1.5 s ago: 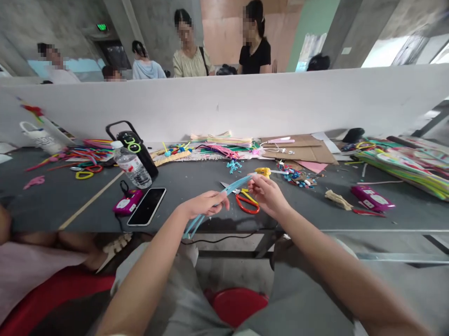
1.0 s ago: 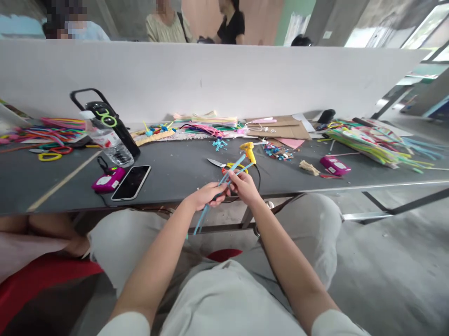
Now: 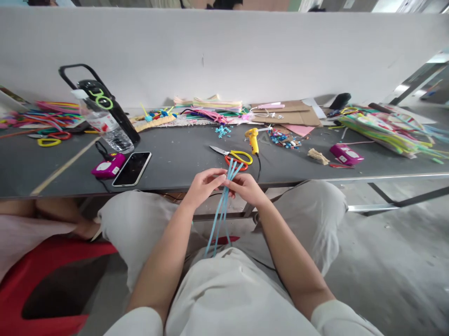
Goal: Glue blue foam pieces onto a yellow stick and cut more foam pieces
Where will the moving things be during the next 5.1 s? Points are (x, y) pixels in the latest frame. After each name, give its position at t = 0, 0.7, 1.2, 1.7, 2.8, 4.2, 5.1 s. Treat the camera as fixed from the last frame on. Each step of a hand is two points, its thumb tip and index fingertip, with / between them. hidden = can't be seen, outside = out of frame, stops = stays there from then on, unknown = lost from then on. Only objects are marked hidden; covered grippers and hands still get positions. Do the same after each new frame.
bunch of light blue pipe cleaners: (224, 201) (224, 208) (226, 209) (222, 207) (223, 201) (188, 191) (195, 190)
left hand: (225, 177)/(227, 174) (224, 173)/(223, 175) (226, 179)/(225, 180) (224, 175)/(222, 179) (225, 175)/(223, 180) (210, 160)/(208, 163) (210, 149)/(210, 161)
right hand: (224, 182)/(226, 188) (223, 181)/(223, 183) (223, 184)/(228, 191) (225, 180)/(223, 188) (222, 183)/(219, 183) (236, 162)/(237, 158) (222, 156)/(226, 160)

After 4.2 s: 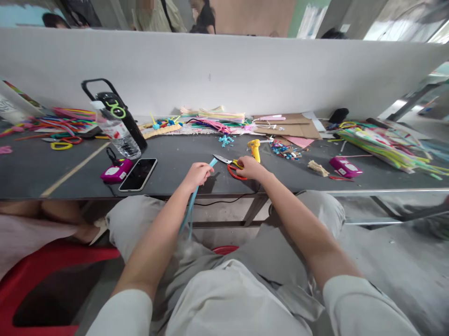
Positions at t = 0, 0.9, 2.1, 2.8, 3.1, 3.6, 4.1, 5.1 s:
bunch of light blue pipe cleaners: (192, 199) (199, 197) (206, 204) (203, 208) (207, 203) (207, 204) (207, 205) (201, 207)
scissors with red and yellow handles: (232, 165) (232, 160) (235, 164) (237, 162) (241, 161) (238, 162) stops
left hand: (214, 169)/(212, 172) (215, 159)/(214, 170) (228, 169)/(225, 180) (230, 172)/(226, 183) (226, 169)/(223, 179) (227, 169)/(226, 179) (227, 170)/(225, 180) (230, 176)/(228, 182)
right hand: (238, 171)/(239, 168) (226, 166)/(229, 170) (225, 169)/(230, 166) (226, 168)/(231, 165) (229, 165)/(232, 162) (226, 170)/(230, 165) stops

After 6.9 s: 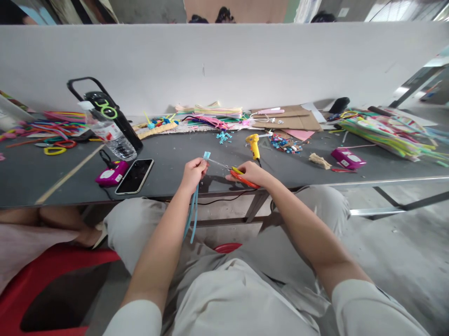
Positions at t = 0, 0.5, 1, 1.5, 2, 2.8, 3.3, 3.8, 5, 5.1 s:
bunch of light blue pipe cleaners: (194, 199) (195, 200) (191, 199) (189, 196) (188, 195) (187, 193) (187, 192) (190, 193) (199, 203) (200, 203)
scissors with red and yellow handles: (234, 172) (234, 172) (230, 167) (231, 164) (229, 165) (229, 166) (228, 165) (236, 156) (233, 157) (232, 158)
left hand: (209, 162)/(208, 167) (210, 164)/(209, 168) (211, 166)/(208, 168) (210, 167)/(207, 166) (208, 168)/(206, 164) (207, 169)/(206, 165) (206, 169)/(204, 165) (213, 162)/(211, 169) (228, 169)/(225, 178) (229, 171)/(225, 179)
right hand: (227, 181)/(243, 180) (228, 180)/(242, 181) (229, 175)/(241, 177) (230, 174)/(240, 175) (230, 174)/(240, 174) (227, 173)/(239, 175) (225, 174)/(238, 174) (227, 160)/(236, 168) (223, 166)/(229, 168) (222, 168)/(228, 168)

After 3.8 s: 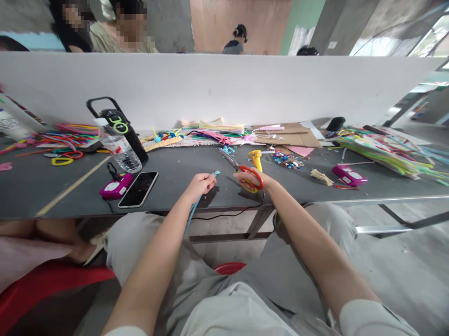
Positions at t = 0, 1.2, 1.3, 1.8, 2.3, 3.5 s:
bunch of light blue pipe cleaners: (194, 207) (204, 218) (205, 218) (209, 216) (208, 217) (197, 207)
scissors with red and yellow handles: (241, 171) (238, 173) (238, 173) (238, 173) (241, 172) (238, 186)
left hand: (218, 176)/(215, 182) (233, 185)/(230, 193) (234, 186)/(230, 194) (235, 189)/(232, 197) (234, 188)/(230, 197) (212, 176)/(213, 181)
right hand: (232, 174)/(240, 183) (229, 181)/(234, 183) (227, 183)/(233, 183) (229, 185)/(232, 181) (231, 181)/(235, 179) (234, 196)/(245, 198)

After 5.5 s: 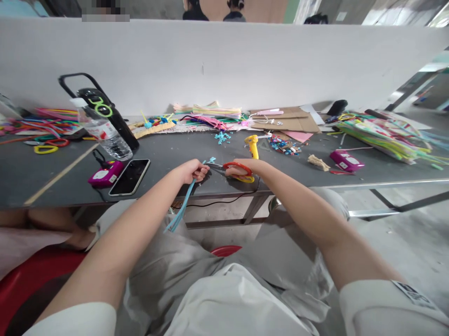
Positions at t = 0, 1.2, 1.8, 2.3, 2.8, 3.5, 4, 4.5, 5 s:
bunch of light blue pipe cleaners: (188, 194) (191, 197) (184, 193) (195, 198) (204, 203) (204, 205) (197, 196) stops
scissors with red and yellow handles: (229, 169) (232, 167) (213, 160) (229, 153) (232, 156) (235, 155) (234, 164) (233, 172) (232, 172)
left hand: (207, 170)/(206, 165) (208, 165)/(210, 170) (186, 155)/(188, 158) (214, 164)/(215, 169) (227, 169)/(222, 160) (227, 171)/(226, 180) (212, 162)/(210, 171) (205, 157)/(203, 167) (208, 162)/(207, 169)
right hand: (226, 176)/(237, 177) (226, 174)/(244, 175) (217, 174)/(220, 168) (220, 169)/(227, 162) (222, 168)/(230, 165) (223, 167)/(231, 163) unknown

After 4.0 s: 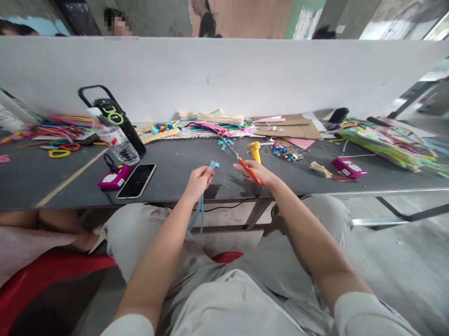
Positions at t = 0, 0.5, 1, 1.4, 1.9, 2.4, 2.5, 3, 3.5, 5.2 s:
scissors with red and yellow handles: (238, 169) (237, 178) (235, 177) (235, 178) (235, 179) (233, 176) (233, 175) (233, 175) (233, 175) (240, 168)

